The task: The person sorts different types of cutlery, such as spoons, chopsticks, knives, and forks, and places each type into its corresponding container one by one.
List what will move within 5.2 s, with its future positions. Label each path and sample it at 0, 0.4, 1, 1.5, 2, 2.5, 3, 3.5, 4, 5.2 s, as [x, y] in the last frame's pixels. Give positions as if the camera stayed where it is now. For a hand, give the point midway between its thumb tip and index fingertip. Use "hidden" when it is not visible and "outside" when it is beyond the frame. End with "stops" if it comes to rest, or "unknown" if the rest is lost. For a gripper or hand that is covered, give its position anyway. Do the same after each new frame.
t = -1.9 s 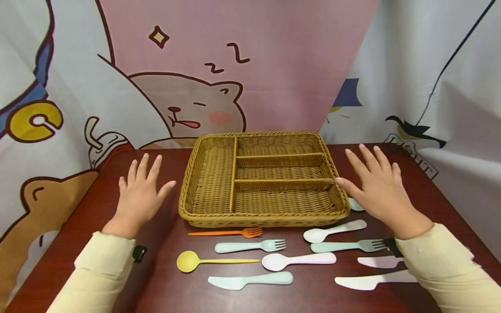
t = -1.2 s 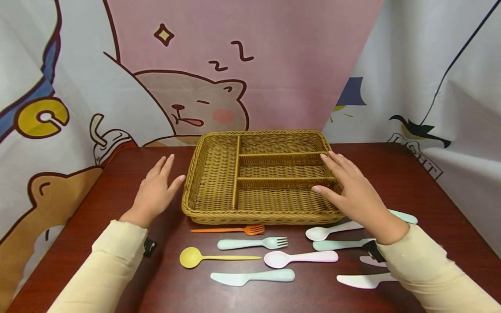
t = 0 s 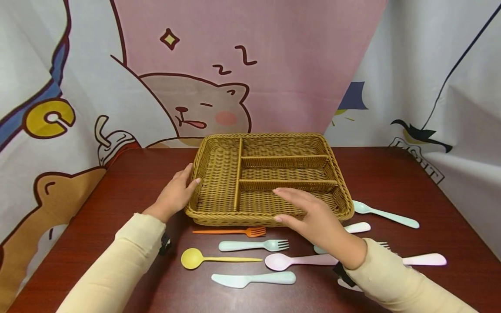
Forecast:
pale mint plastic fork: [254, 246] [254, 246] [254, 246] [251, 246] [251, 246] [251, 247] [255, 233] [269, 211] [279, 199] [287, 203]
right hand: [281, 206] [265, 223] [251, 248] [254, 248] [257, 250] [256, 247] [260, 234] [271, 212] [281, 200] [287, 203]

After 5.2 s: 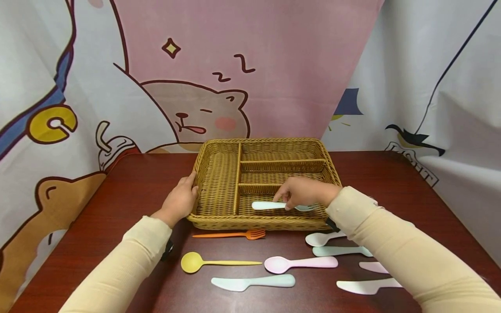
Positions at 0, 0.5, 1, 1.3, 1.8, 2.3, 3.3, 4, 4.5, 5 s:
right hand: [285, 206] [286, 211] [286, 211] [285, 210] [282, 199] [283, 191] [255, 204] [236, 226] [231, 240] [230, 245]

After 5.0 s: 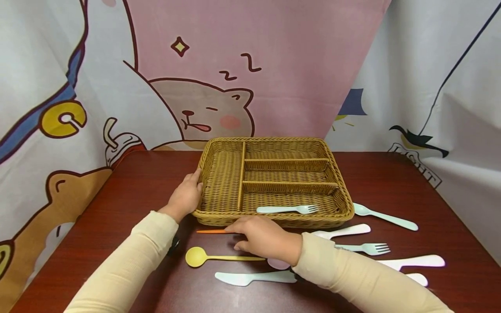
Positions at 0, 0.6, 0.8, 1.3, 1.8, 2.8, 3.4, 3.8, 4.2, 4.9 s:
orange plastic fork: [228, 231] [226, 232] [229, 234] [234, 239] [235, 241] [237, 240] [250, 219] [271, 200] [285, 193] [293, 200]
right hand: [235, 240] [234, 242] [235, 241] [240, 244] [240, 240] [241, 241] [258, 220] [274, 201] [288, 194] [296, 201]

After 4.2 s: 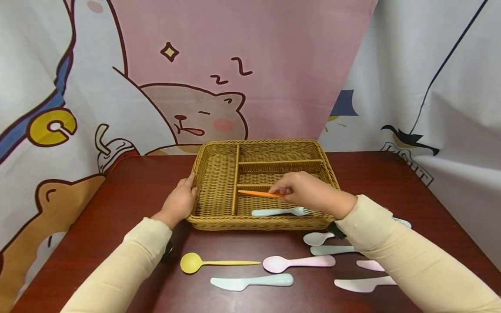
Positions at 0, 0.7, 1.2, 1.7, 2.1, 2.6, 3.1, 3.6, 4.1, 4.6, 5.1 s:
orange plastic fork: [278, 196] [287, 203] [287, 207] stops
right hand: [281, 197] [290, 203] [291, 207] [291, 210] [292, 210] [293, 201] [300, 191] [322, 192] [340, 208] [345, 230] [343, 243]

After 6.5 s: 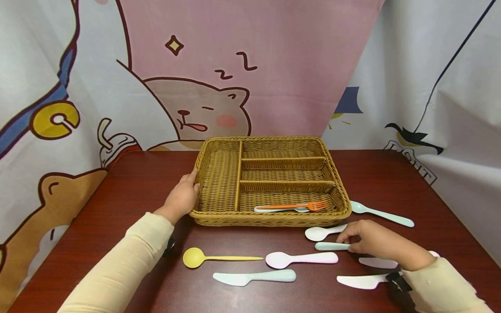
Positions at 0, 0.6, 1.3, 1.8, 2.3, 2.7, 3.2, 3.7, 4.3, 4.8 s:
pale mint plastic fork: [351, 247] [352, 240] [349, 216] [331, 194] [313, 186] [302, 183] [294, 187] [290, 196] [289, 199] [289, 202]
right hand: [349, 251] [349, 243] [347, 217] [331, 197] [313, 187] [301, 185] [291, 188] [289, 197] [288, 200] [288, 202]

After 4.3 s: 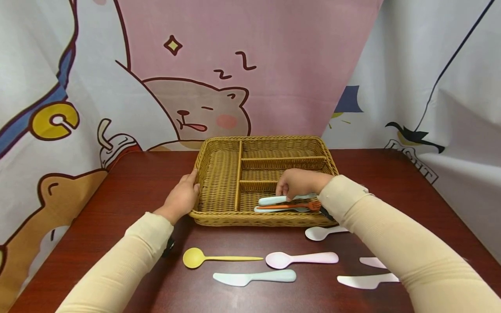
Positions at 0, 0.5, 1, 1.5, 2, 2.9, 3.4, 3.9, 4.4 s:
right hand: [288, 200] [288, 202] [288, 199] [286, 193] [288, 189] [305, 191] [311, 207] [314, 229] [316, 245]

